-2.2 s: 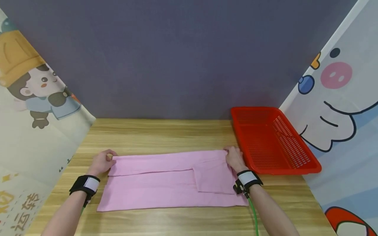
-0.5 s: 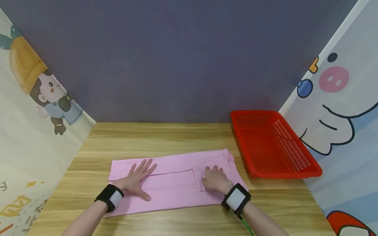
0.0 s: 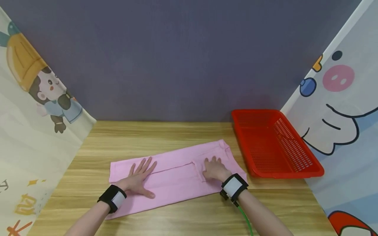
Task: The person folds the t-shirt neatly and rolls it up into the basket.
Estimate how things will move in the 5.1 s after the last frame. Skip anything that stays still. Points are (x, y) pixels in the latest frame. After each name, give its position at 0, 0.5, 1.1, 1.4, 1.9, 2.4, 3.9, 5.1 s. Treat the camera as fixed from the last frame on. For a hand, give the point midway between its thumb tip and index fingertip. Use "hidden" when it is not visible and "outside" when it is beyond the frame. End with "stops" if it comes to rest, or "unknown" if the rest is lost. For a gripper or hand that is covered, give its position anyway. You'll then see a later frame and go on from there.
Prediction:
pink t-shirt: (175, 178) (174, 176) (172, 174) (172, 175) (172, 175) (175, 175) (184, 175) (194, 173)
left hand: (156, 181) (156, 182) (157, 178) (157, 181) (158, 181) (169, 182) (182, 182) (201, 181)
right hand: (207, 167) (206, 161) (206, 160) (206, 158) (202, 154) (199, 152) (195, 145) (194, 142)

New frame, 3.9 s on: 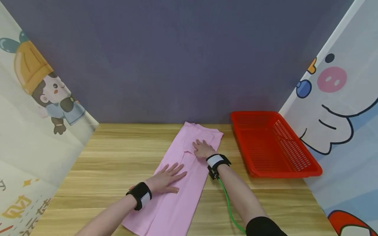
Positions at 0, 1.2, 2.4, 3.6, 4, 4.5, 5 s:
pink t-shirt: (185, 176) (194, 175) (195, 174) (195, 176) stops
left hand: (183, 183) (201, 182) (202, 181) (188, 197) (180, 222) outside outside
right hand: (195, 147) (194, 144) (203, 155) (208, 198) (215, 212) (217, 230) outside

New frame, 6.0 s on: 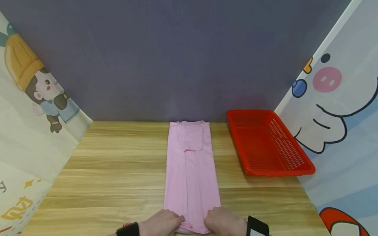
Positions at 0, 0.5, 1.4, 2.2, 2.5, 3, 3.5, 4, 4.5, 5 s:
left hand: (179, 232) (182, 234) (181, 229) (182, 226) (182, 225) (183, 223) (187, 230) (184, 225) (185, 229) (181, 229)
right hand: outside outside (209, 228) (210, 227) (207, 229) (201, 226) (204, 226) (205, 224) (205, 225) (206, 227)

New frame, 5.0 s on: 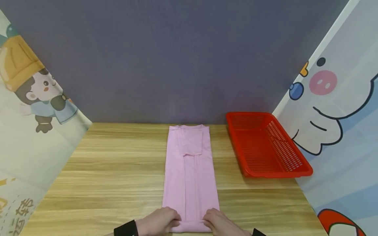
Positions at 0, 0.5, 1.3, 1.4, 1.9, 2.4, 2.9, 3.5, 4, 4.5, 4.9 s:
left hand: (180, 230) (180, 229) (179, 227) (178, 227) (180, 226) (181, 232) (180, 232) (181, 227) (179, 227) (176, 222) (177, 221)

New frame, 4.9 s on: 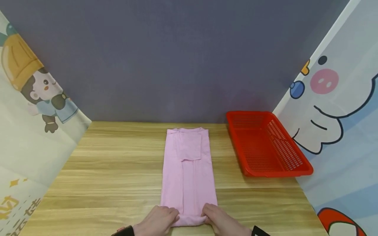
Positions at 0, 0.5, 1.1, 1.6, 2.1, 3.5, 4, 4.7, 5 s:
left hand: (177, 221) (179, 222) (179, 218) (180, 219) (179, 216) (179, 214) (176, 213) (178, 211) (181, 215)
right hand: (203, 224) (205, 221) (203, 220) (202, 217) (203, 213) (203, 212) (204, 210) (201, 213) (201, 211)

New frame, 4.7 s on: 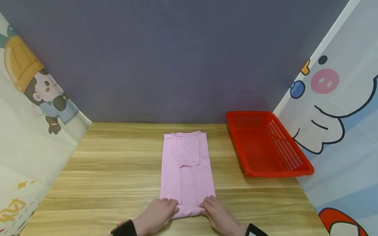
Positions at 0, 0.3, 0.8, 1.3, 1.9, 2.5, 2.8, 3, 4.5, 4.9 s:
left hand: (179, 211) (181, 216) (182, 209) (179, 208) (180, 210) (179, 207) (179, 205) (180, 204) (179, 197) (180, 200)
right hand: (201, 213) (201, 211) (200, 210) (201, 211) (200, 211) (199, 207) (200, 206) (200, 206) stops

